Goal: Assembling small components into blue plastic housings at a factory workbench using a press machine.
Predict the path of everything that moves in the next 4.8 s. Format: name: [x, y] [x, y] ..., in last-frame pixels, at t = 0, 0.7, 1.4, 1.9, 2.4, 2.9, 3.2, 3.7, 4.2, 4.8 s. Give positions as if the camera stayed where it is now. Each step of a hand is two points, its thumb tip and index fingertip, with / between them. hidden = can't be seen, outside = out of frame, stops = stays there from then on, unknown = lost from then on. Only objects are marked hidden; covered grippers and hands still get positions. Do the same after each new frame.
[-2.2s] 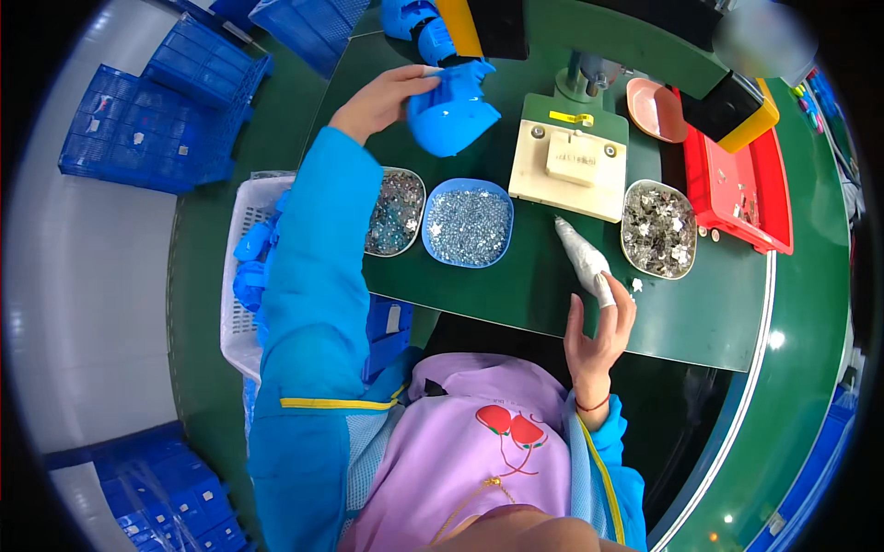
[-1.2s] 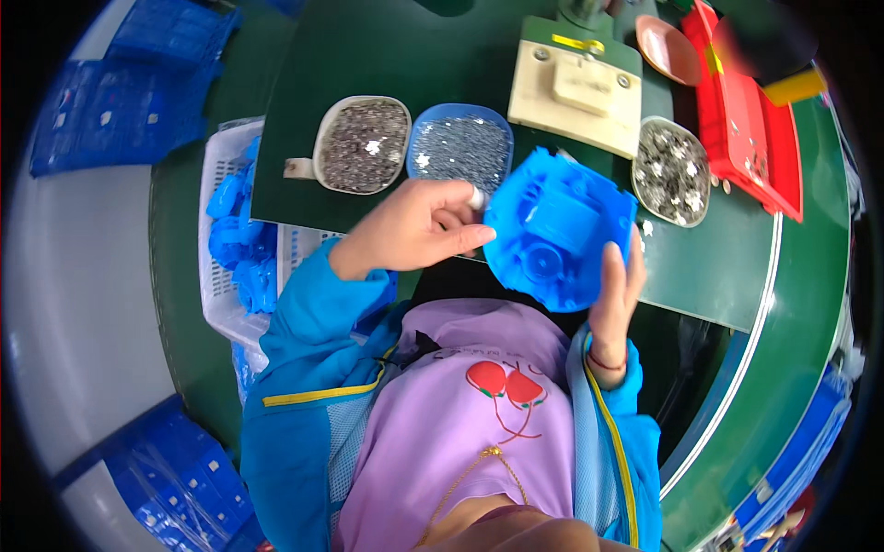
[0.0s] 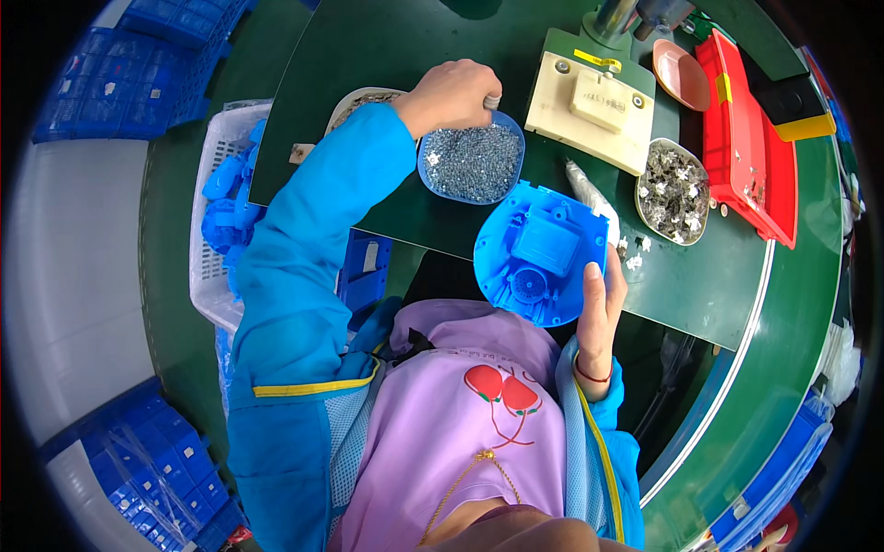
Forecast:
blue plastic housing: [540, 254] [529, 250] [528, 245] [537, 244] [601, 112] [601, 93] [603, 92] [622, 103] stops
left hand: [482, 114]/[483, 105] [536, 205]/[539, 196] [551, 204]/[557, 178] [556, 204]/[564, 178] [581, 41]/[575, 68] [577, 29]/[571, 58] [559, 15]/[561, 46] outside outside [496, 7]/[512, 11]
right hand: [589, 260]/[588, 229] [568, 263]/[581, 222] [563, 268]/[583, 223] [591, 257]/[588, 222] [677, 107]/[636, 112] [671, 85]/[635, 101] [686, 96]/[664, 101] [775, 106]/[812, 122] [775, 109]/[809, 127] [732, 134]/[725, 120]

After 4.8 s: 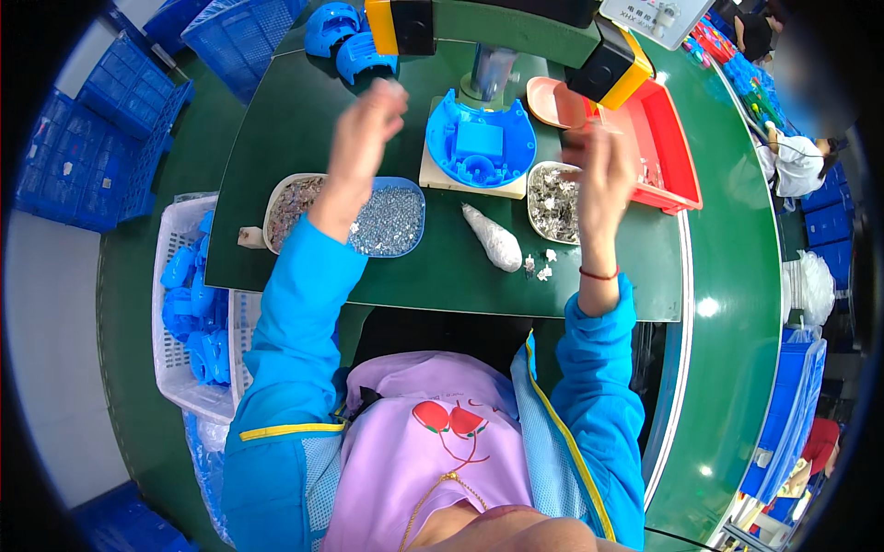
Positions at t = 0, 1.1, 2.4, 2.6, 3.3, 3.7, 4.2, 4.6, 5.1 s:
blue plastic housing: [481, 141] [493, 238] [499, 227] [506, 224] [491, 240] [457, 244] [478, 251] [473, 249] [468, 251]
left hand: [385, 89]/[400, 89] [321, 217]/[314, 208] [450, 263]/[456, 250] [455, 261]/[456, 252] [465, 271]/[439, 196] [434, 259]/[416, 208] [481, 286]/[435, 217] [483, 290]/[436, 220] [465, 274]/[426, 219]
right hand: [589, 131]/[586, 123] [539, 231]/[534, 218] [519, 242]/[565, 209] [509, 245]/[573, 215] [499, 266]/[561, 231] [557, 279]/[562, 267] [534, 276]/[547, 264] [520, 266]/[526, 253] [526, 280]/[541, 240]

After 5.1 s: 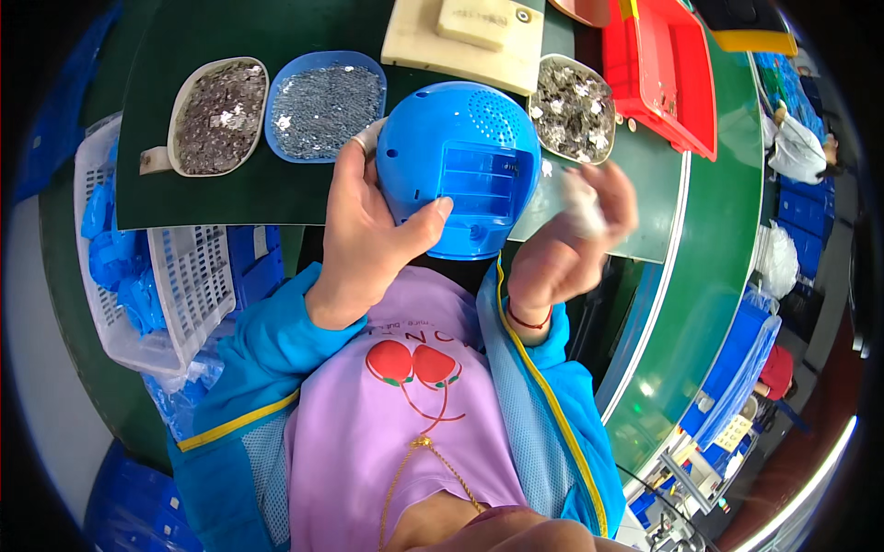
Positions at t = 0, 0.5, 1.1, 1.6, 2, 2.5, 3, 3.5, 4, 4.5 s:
blue plastic housing: [457, 170] outside outside stops
nested blue plastic housings: hidden hidden hidden [170, 285] [163, 288] [159, 293] [100, 289] outside outside outside
left hand: [452, 205]/[398, 118] outside outside [140, 257]/[121, 256] [187, 279]/[154, 261] [190, 278]/[159, 279] [88, 325]/[90, 317] outside outside [148, 191]/[118, 184]
right hand: [544, 234]/[570, 178] [419, 194]/[430, 158] [431, 173]/[437, 156] [427, 174]/[430, 163] [428, 168]/[433, 159] [414, 170]/[419, 159] [408, 182]/[408, 166] [316, 44]/outside [327, 10]/outside [361, 182]/[337, 149]

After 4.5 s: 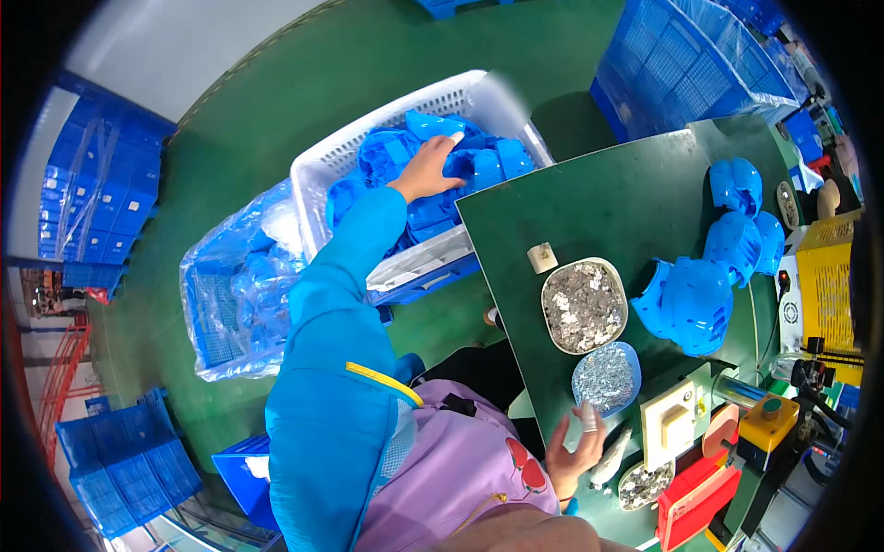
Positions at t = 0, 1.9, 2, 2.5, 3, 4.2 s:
blue plastic housing: hidden [562, 115] [626, 165] [646, 227] [711, 256] [576, 436]
blue plastic housing: hidden [556, 93] [629, 137] [652, 201] [652, 249] [652, 249]
left hand: [464, 180]/[459, 139] [534, 73]/[536, 70] [620, 121]/[616, 113] [665, 194]/[649, 190] [659, 188]/[635, 186] [622, 346]/[629, 340]
right hand: [571, 416]/[590, 403] [570, 436]/[585, 433] [571, 433]/[586, 429] [646, 379]/[687, 367] [684, 272]/[732, 272] [572, 458]/[594, 448]

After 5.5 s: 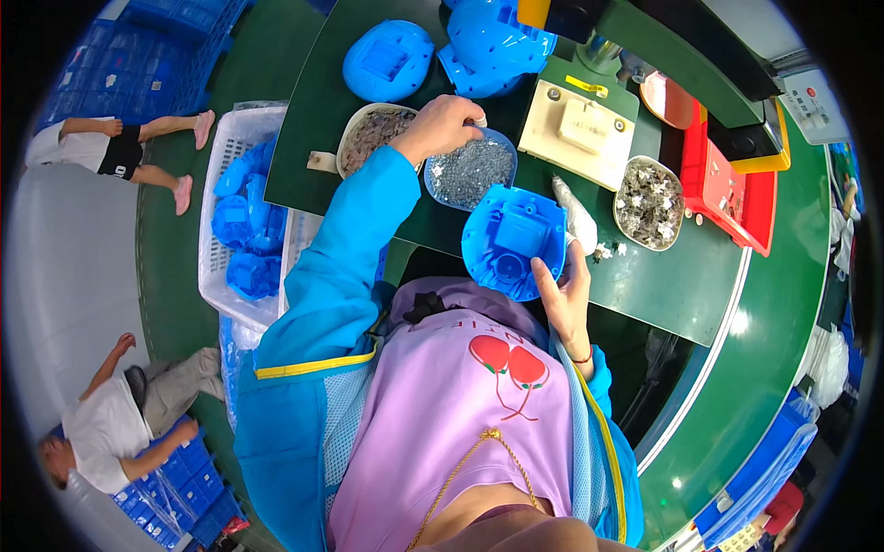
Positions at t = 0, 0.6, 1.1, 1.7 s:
left hand: [477, 136]/[477, 125] [466, 129]/[466, 124] [516, 199]/[515, 191] [524, 191]/[526, 168]

